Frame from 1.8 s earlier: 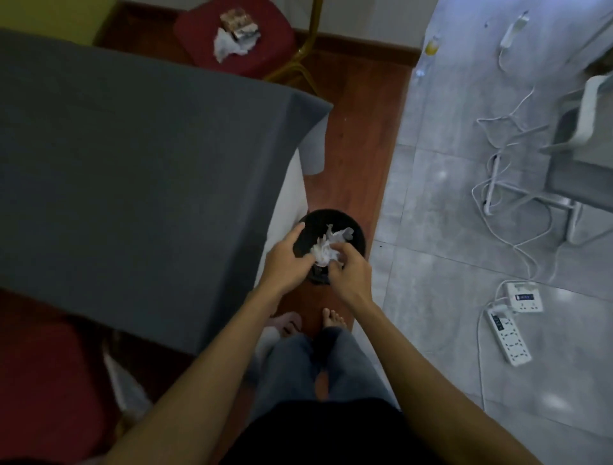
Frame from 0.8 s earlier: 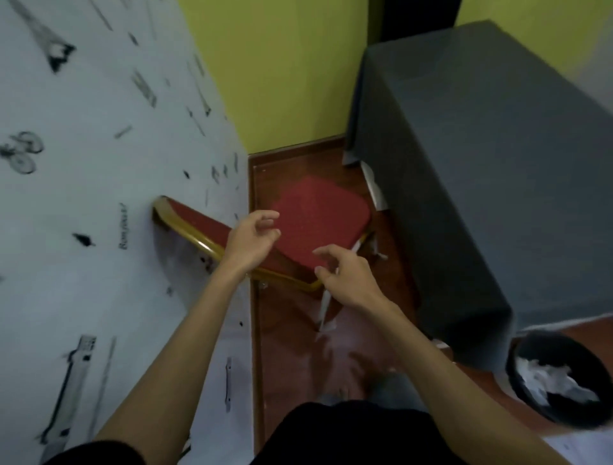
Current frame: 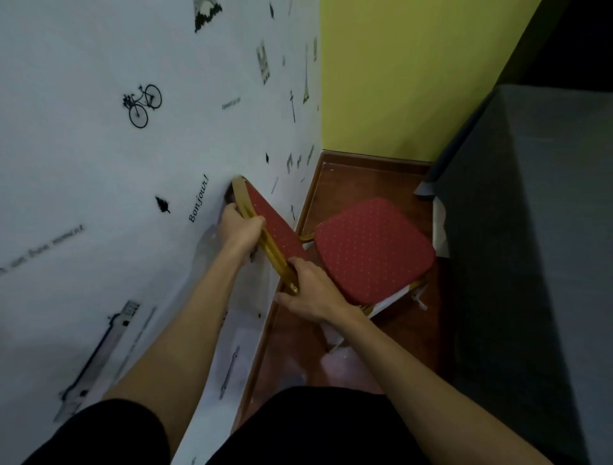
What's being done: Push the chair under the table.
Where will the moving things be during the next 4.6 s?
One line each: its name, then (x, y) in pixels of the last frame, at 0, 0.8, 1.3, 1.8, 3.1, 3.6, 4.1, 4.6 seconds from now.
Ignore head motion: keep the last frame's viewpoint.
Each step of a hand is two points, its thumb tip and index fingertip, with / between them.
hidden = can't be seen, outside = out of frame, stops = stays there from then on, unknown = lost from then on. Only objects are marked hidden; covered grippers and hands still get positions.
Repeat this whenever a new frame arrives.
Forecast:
red chair with gold frame: (330, 254) (345, 247) (395, 251) (435, 239) (451, 208) (454, 211) (468, 209) (459, 216)
left hand: (264, 223)/(256, 214) (285, 227)/(285, 217) (356, 210)/(354, 207) (415, 181)/(416, 173) (484, 170)/(477, 157) (485, 169)/(472, 170) (469, 232)/(478, 228) (529, 353)/(547, 358)
right hand: (274, 297)/(290, 262) (295, 287)/(308, 252) (350, 267)/(371, 228) (409, 232)/(429, 195) (464, 224)/(489, 192) (463, 220)/(490, 203) (465, 263)/(488, 253) (548, 391)/(579, 392)

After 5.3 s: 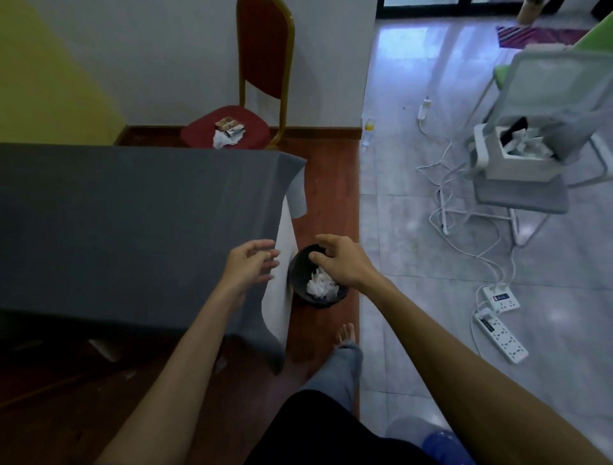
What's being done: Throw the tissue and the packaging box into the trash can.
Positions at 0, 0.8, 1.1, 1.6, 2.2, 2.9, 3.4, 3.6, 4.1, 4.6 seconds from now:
small white tissue: (223, 140) (223, 140) (223, 140) (223, 140) (223, 140) (223, 140) (223, 140) (223, 140) (226, 133) (239, 137)
brown snack box: (230, 126) (230, 126) (230, 126) (230, 126) (230, 126) (230, 126) (230, 126) (230, 126) (228, 117) (240, 104)
left hand: (266, 254)/(273, 244) (348, 152)/(350, 148) (365, 151)/(365, 148) (336, 112)/(333, 111) (274, 80)/(270, 81) (230, 76)/(227, 79) (212, 108)/(214, 112) (218, 117)/(218, 119) (224, 128)/(205, 129) (236, 132)/(234, 132)
right hand: (313, 254)/(318, 237) (382, 144)/(379, 140) (388, 134)/(384, 132) (354, 90)/(348, 92) (289, 76)/(285, 78) (245, 73)/(243, 79) (232, 95)/(234, 97) (230, 112)/(236, 118) (233, 114)/(235, 114) (244, 100)/(243, 97)

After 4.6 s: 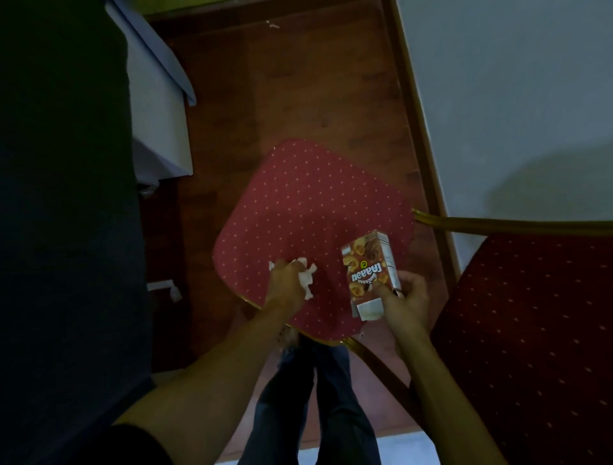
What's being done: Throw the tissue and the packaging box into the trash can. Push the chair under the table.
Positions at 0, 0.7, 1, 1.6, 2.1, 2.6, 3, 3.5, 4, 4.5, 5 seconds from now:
small white tissue: (304, 276) (123, 297) outside outside outside (128, 464) outside outside stops
brown snack box: (371, 272) (120, 288) outside outside outside (129, 457) (122, 461) (146, 454) (146, 454) hidden hidden
left hand: (294, 281)/(300, 270) (29, 382)/(27, 337) outside outside outside outside outside outside outside outside outside
right hand: (376, 287)/(392, 276) (32, 381)/(29, 312) outside outside outside outside outside outside outside outside outside

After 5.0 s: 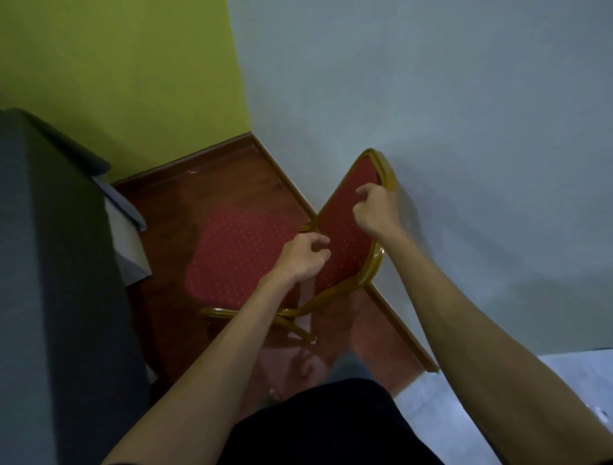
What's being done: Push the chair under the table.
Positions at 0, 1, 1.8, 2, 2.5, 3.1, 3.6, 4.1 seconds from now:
red chair with gold frame: (283, 249) (318, 223) (217, 210) (200, 204) (166, 186) (126, 191) (114, 196) (107, 200)
left hand: (329, 249)/(331, 239) (360, 244)/(342, 203) (263, 217)/(235, 189) (247, 209)/(218, 181) (219, 189)/(188, 165) (167, 201)/(133, 176) (145, 213)/(111, 187) (149, 205)/(112, 202)
right hand: (363, 209)/(356, 194) (340, 186)/(339, 178) (234, 162)/(236, 161) (216, 153)/(219, 153) (182, 134)/(187, 124) (118, 150)/(130, 140) (95, 162)/(108, 148) (91, 157)/(110, 139)

